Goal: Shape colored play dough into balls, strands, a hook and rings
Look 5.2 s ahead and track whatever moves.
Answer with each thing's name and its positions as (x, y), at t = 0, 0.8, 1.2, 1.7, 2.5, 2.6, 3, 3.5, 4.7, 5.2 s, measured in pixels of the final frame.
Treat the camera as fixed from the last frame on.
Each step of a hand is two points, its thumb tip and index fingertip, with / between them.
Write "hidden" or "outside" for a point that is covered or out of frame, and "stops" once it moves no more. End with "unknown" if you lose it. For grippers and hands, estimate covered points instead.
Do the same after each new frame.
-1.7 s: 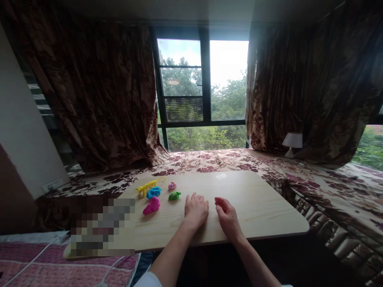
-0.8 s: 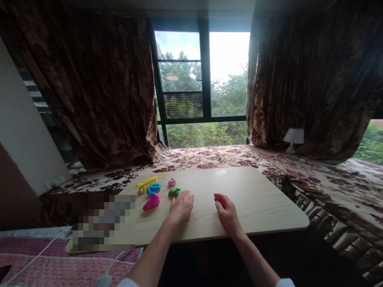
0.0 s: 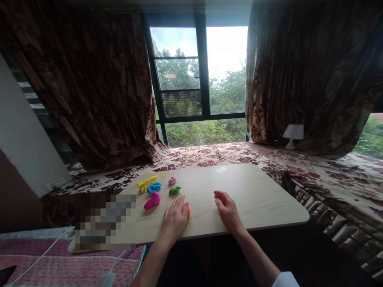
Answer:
orange play dough ball: (189, 213) hidden hidden hidden hidden hidden hidden (189, 201) hidden hidden
left hand: (188, 204)/(186, 196) (194, 212)/(193, 199) (203, 192)/(200, 186) (212, 204)/(212, 196) (210, 199)/(209, 192) (205, 193)/(203, 187) (200, 215)/(200, 202) (194, 199)/(192, 192) (209, 197)/(207, 191) (202, 214)/(206, 203)

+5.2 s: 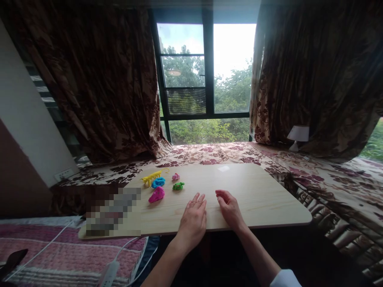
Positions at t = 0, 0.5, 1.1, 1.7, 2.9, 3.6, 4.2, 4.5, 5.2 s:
orange play dough ball: hidden hidden (195, 200) (161, 179) (172, 183) stops
green play dough: (178, 187) (178, 187) (178, 187) (178, 187) hidden (203, 186) (203, 186) (206, 186) (200, 191)
left hand: (205, 210)/(209, 200) (196, 196)/(195, 190) (195, 193)/(195, 188) (163, 178)/(159, 174) (197, 185)/(201, 183) (200, 186)/(203, 192) (200, 186)/(203, 191) (203, 187)/(206, 195) (200, 187)/(202, 196)
right hand: (219, 196)/(215, 191) (219, 196)/(215, 192) (219, 196)/(215, 191) (184, 189)/(181, 182) (207, 175)/(205, 186) (204, 186)/(201, 186) (205, 188)/(203, 180) (207, 188)/(204, 189) (203, 191)/(200, 189)

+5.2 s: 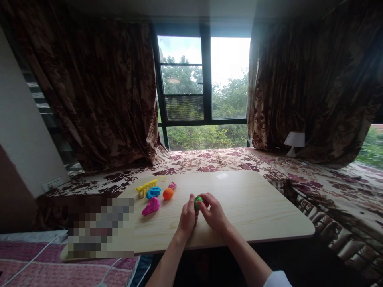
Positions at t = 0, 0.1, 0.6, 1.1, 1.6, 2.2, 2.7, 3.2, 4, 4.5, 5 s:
green play dough: (198, 202) (200, 201) (191, 197) (197, 198) (194, 195) (202, 199) (200, 197) (205, 198) (193, 206) hidden hidden
left hand: (198, 198)/(200, 207) (200, 198)/(202, 207) (193, 197)/(198, 196) (195, 198)/(199, 200) (197, 199)/(197, 194) (202, 200)/(205, 197) (197, 197)/(201, 196) (206, 203)/(204, 191) (190, 194)/(194, 205) (189, 194)/(205, 192) (205, 201)/(207, 198)
right hand: (201, 202)/(198, 200) (202, 201)/(200, 200) (201, 202)/(194, 199) (200, 203)/(197, 195) (202, 202)/(199, 193) (208, 193)/(204, 193) (200, 204)/(200, 195) (208, 196)/(204, 198) (204, 199)/(200, 194) (194, 203)/(192, 204) (211, 186)/(209, 198)

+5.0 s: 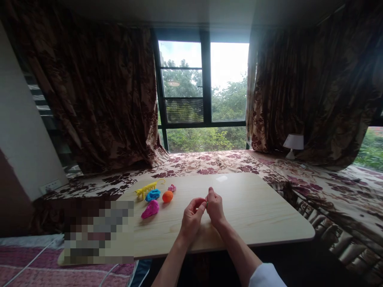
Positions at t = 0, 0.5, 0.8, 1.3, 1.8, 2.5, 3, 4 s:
green play dough: hidden hidden hidden (203, 203) (203, 207) (195, 203) (199, 205) (205, 200)
left hand: (205, 204)/(207, 201) (198, 203)/(198, 198) (202, 204)/(203, 201) (203, 206)/(204, 199) (203, 205)/(204, 201) (201, 204)/(202, 201) (204, 204)/(207, 203) (203, 205)/(205, 200)
right hand: (210, 189)/(208, 201) (208, 196)/(204, 198) (211, 192)/(210, 201) (203, 206)/(200, 202) (208, 200)/(204, 207) (202, 212)/(199, 198) (205, 208)/(201, 206) (208, 204)/(204, 205)

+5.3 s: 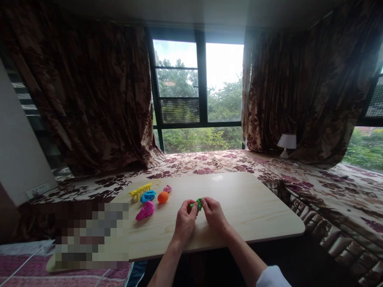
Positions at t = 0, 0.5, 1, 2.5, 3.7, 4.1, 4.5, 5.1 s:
right hand: (204, 200)/(200, 207) (200, 204)/(199, 208) (196, 210)/(194, 197) (206, 198)/(201, 196) (201, 203)/(200, 208) (205, 198)/(200, 208) (198, 209)/(195, 196) (198, 207)/(194, 204)

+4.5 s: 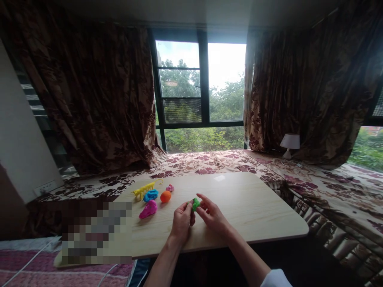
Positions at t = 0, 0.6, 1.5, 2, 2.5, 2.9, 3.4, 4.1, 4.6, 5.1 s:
green play dough: (196, 204) (196, 203) (196, 204) (194, 204) (193, 205) (201, 203) (197, 204) (199, 201) (196, 203) (208, 200)
left hand: (194, 202)/(197, 206) (197, 203)/(198, 209) (194, 202)/(197, 199) (200, 203)/(200, 208) (191, 202)/(194, 199) (198, 203)/(202, 208) (196, 202)/(200, 198) (201, 203)/(204, 199) (195, 202)/(198, 204) (202, 203)/(205, 208)
right hand: (200, 208)/(197, 196) (200, 207)/(197, 204) (196, 212)/(196, 198) (202, 206)/(200, 209) (195, 214)/(193, 200) (203, 205)/(200, 207) (199, 210)/(198, 198) (205, 206)/(201, 207) (196, 212)/(196, 201) (207, 199)/(206, 206)

